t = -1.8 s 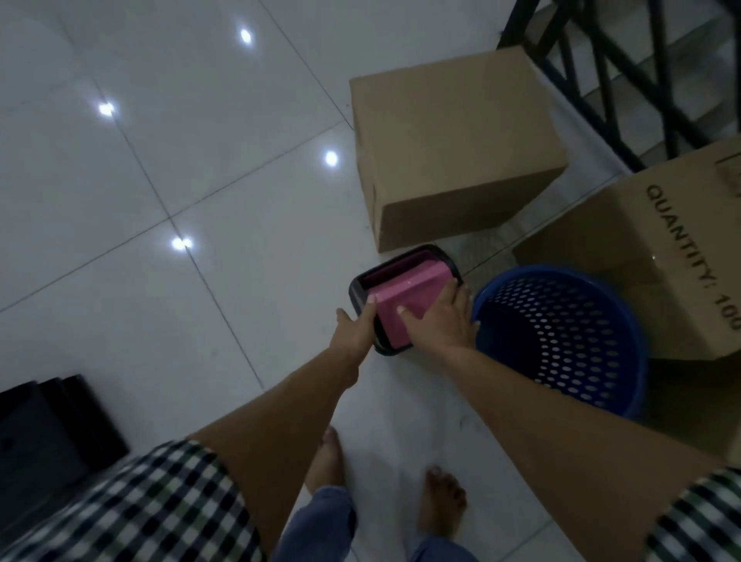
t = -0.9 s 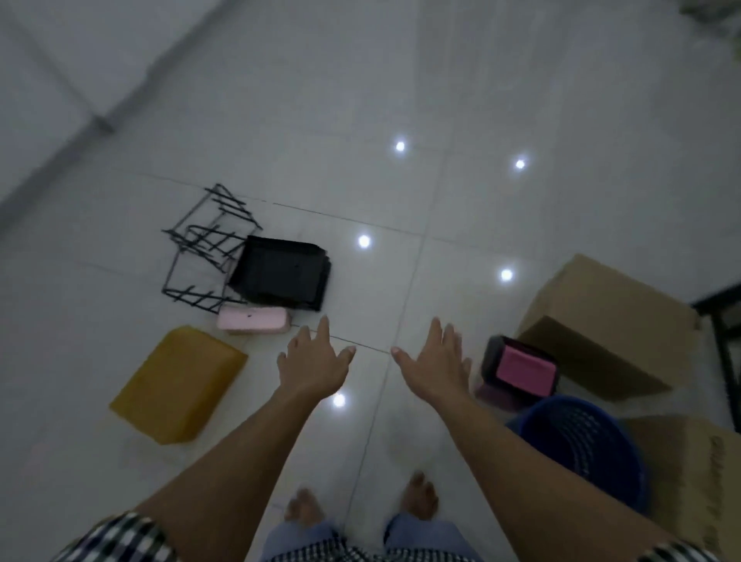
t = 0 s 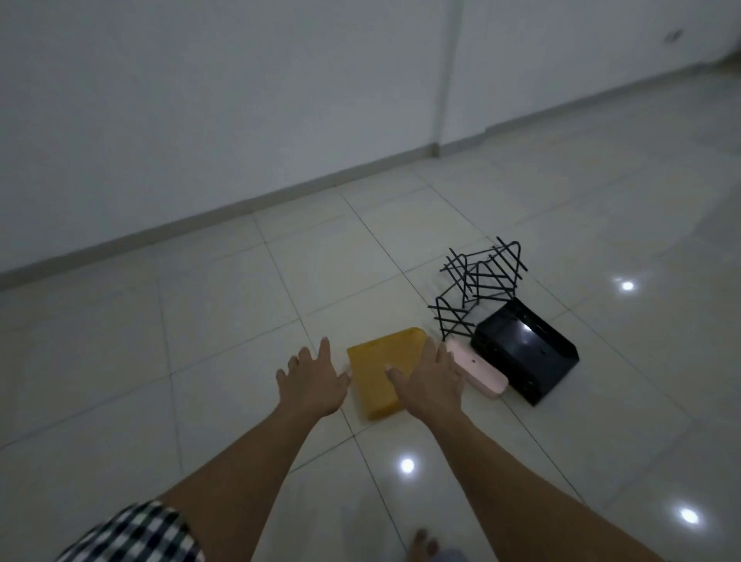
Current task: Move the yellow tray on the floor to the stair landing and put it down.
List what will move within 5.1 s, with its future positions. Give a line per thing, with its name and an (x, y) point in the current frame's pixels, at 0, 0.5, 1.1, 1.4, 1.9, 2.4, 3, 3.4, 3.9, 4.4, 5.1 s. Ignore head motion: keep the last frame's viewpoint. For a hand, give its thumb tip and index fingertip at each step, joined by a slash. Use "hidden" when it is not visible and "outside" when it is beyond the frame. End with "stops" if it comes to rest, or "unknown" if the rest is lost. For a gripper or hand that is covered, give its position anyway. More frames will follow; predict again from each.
yellow plastic tray: (384, 369) (384, 369) (384, 369) (384, 369) (384, 369) (384, 369) (397, 387) (376, 385) (368, 386) (338, 362) (117, 382)
left hand: (351, 366)/(321, 334) (355, 294)/(332, 272) (400, 268)/(393, 248) (386, 302)/(385, 286) (375, 362)/(358, 362) (398, 385)/(393, 403) (400, 395)/(400, 405) (349, 392)/(350, 395) (346, 384)/(352, 390) (300, 360)/(298, 364) (23, 416)/(43, 428)
right hand: (389, 361)/(435, 335) (373, 290)/(409, 276) (420, 268)/(457, 270) (412, 311)/(445, 318) (392, 343)/(413, 337) (395, 340)/(397, 324) (388, 337)/(391, 339) (390, 340)/(395, 345) (382, 343)/(388, 349) (355, 312)/(356, 317) (127, 275)/(132, 290)

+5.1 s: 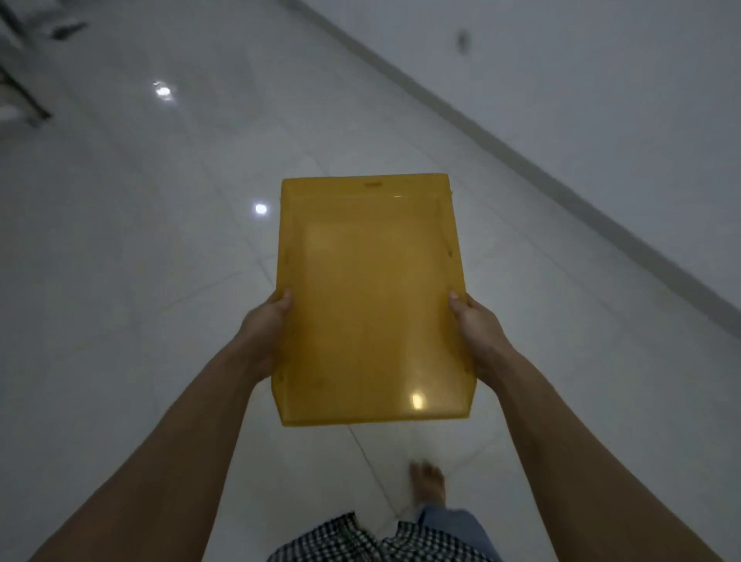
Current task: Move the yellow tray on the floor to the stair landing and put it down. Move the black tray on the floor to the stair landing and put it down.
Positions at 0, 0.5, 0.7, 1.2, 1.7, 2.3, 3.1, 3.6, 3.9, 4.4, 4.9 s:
yellow plastic tray: (373, 301) (172, 343) (45, 483) outside outside outside outside outside outside outside outside
left hand: (288, 292)/(295, 299) (47, 423)/(75, 417) outside outside outside outside outside outside outside outside unknown
right hand: (456, 290)/(447, 293) (233, 263)/(238, 275) (100, 365)/(125, 366) outside outside outside outside outside outside outside unknown

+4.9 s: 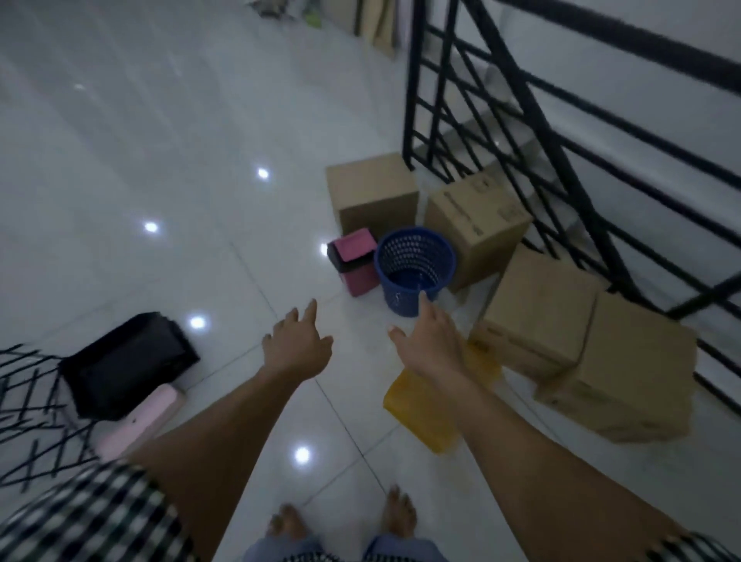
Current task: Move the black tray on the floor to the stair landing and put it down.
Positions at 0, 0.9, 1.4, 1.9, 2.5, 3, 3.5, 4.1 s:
left hand: (330, 334)/(308, 295) outside outside outside outside outside (112, 345)/(114, 367) (153, 373)/(154, 382)
right hand: (389, 322)/(426, 289) outside outside outside/(12, 263) outside outside (87, 330)/(81, 326) (117, 339)/(121, 344)

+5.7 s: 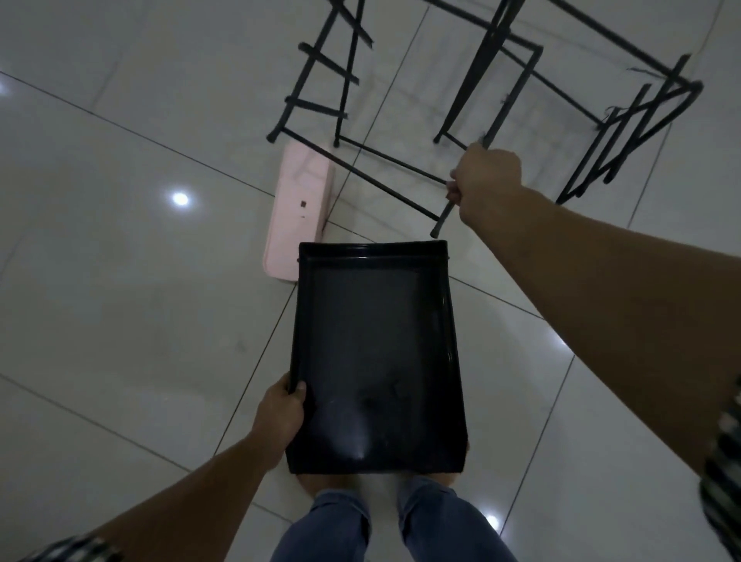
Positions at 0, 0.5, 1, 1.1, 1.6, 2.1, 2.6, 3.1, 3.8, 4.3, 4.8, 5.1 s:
black plastic tray: (376, 357) (332, 401) (279, 372) (267, 374) outside hidden hidden hidden hidden outside outside outside
black metal wire rack: hidden (387, 138) (381, 174) (362, 195) stops
left hand: (300, 383)/(306, 374) (251, 435)/(262, 425) (202, 435)/(212, 419) (186, 444)/(198, 427) outside unknown

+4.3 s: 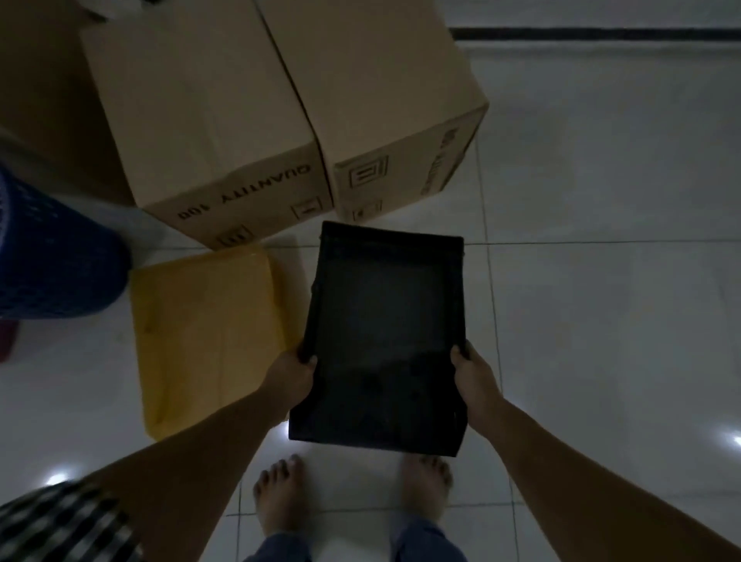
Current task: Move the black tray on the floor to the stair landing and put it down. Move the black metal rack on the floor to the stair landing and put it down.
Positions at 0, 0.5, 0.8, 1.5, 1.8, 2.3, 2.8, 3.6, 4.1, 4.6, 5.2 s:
black plastic tray: (384, 338) (379, 306) (377, 305) (371, 328) stops
left hand: (314, 354)/(311, 347) (321, 331)/(318, 325) (337, 326)/(325, 319) unknown
right hand: (453, 347)/(448, 334) (434, 313)/(433, 301) (421, 308)/(432, 294) unknown

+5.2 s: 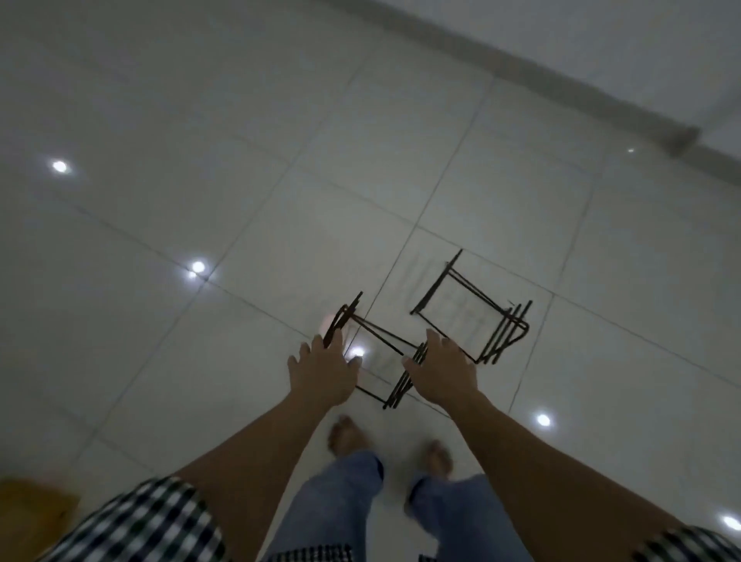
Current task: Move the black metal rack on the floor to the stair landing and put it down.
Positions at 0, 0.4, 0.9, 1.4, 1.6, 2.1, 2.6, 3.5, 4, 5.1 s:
black metal wire rack: (376, 348) (376, 348) (375, 349) (359, 326) (314, 329) outside outside outside outside outside
left hand: (357, 354)/(336, 328) (366, 333)/(345, 328) (368, 334)/(353, 332) (330, 308)/(330, 297) (266, 318)/(264, 303) outside outside outside outside outside
right hand: (403, 354)/(430, 329) (375, 344)/(387, 328) (371, 338)/(377, 349) (353, 325)/(362, 339) (324, 344)/(347, 366) outside/(31, 512) outside outside outside outside

